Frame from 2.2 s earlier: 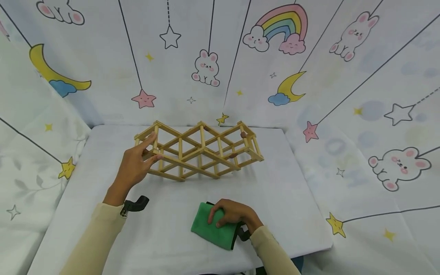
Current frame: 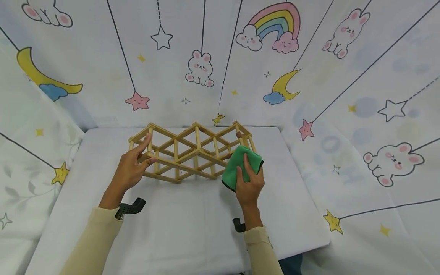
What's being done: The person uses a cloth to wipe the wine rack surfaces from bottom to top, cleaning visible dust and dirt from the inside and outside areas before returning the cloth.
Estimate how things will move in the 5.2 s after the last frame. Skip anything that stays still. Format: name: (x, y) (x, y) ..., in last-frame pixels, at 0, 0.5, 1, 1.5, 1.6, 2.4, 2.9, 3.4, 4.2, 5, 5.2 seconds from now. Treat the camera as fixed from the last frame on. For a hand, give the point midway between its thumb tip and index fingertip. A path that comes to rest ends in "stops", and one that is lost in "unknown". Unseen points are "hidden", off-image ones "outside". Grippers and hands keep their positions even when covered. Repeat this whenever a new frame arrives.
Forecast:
green cloth with black trim: (241, 167) (239, 170) (232, 172) (224, 177) (232, 169) (219, 170) (216, 168) (210, 167) (185, 181) (180, 184) (190, 171)
small brown dirt lump: (228, 156) (220, 177) (211, 199) (138, 184) stops
right hand: (243, 163) (237, 165) (232, 164) (227, 164) (233, 160) (218, 163) (214, 164) (211, 164) (185, 171) (183, 172) (190, 167)

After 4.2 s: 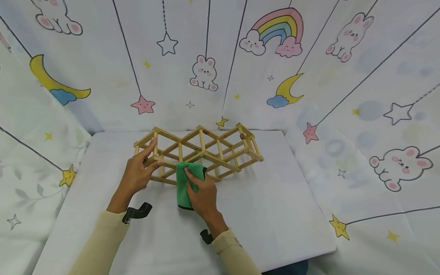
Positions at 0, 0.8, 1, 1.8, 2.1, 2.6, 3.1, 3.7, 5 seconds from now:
green cloth with black trim: (188, 183) (184, 186) (195, 173) (179, 177) (160, 176) (171, 183) (185, 187) (181, 185) (139, 194)
left hand: (160, 150) (160, 150) (157, 149) (161, 141) stops
right hand: (188, 174) (187, 175) (194, 169) (177, 172) (161, 174) (170, 180) (182, 180) (178, 180) (139, 183)

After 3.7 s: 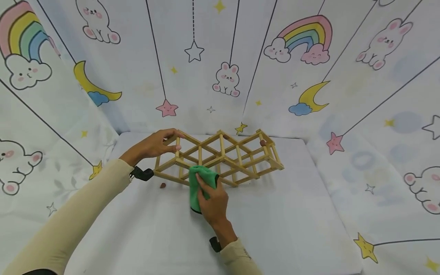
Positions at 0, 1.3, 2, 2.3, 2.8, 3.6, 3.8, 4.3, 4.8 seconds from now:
green cloth with black trim: (200, 187) (160, 193) (167, 190) (172, 196) (185, 202) (190, 192) (189, 194) (197, 187) (203, 190)
right hand: (197, 181) (161, 182) (166, 188) (169, 191) (180, 193) (191, 185) (189, 185) (197, 185) (205, 185)

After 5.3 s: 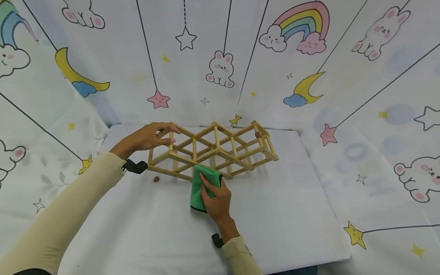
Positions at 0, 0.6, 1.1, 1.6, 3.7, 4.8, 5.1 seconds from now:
green cloth with black trim: (202, 186) (223, 182) (219, 188) (248, 188) (228, 192) (226, 193) (221, 189)
right hand: (205, 180) (228, 173) (223, 178) (254, 177) (234, 180) (231, 182) (225, 178)

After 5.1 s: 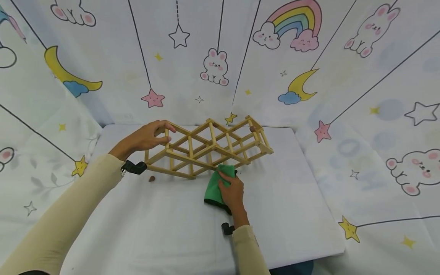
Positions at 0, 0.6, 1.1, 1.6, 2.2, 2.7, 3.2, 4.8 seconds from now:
green cloth with black trim: (217, 187) (200, 190) (195, 194) (185, 190) (190, 192) (194, 193) (246, 164) hidden
left hand: (173, 137) (174, 137) (174, 136) (173, 137) (173, 136) (173, 136) (170, 133) (160, 150)
right hand: (221, 176) (203, 179) (194, 183) (184, 183) (187, 185) (192, 185) (247, 156) unknown

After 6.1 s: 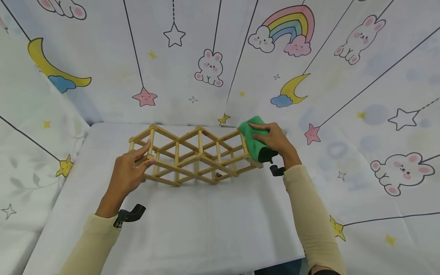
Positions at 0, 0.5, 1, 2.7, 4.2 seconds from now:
green cloth with black trim: (256, 138) (256, 138) (261, 144) (259, 126) hidden
right hand: (254, 130) (255, 132) (261, 137) (250, 117) unknown

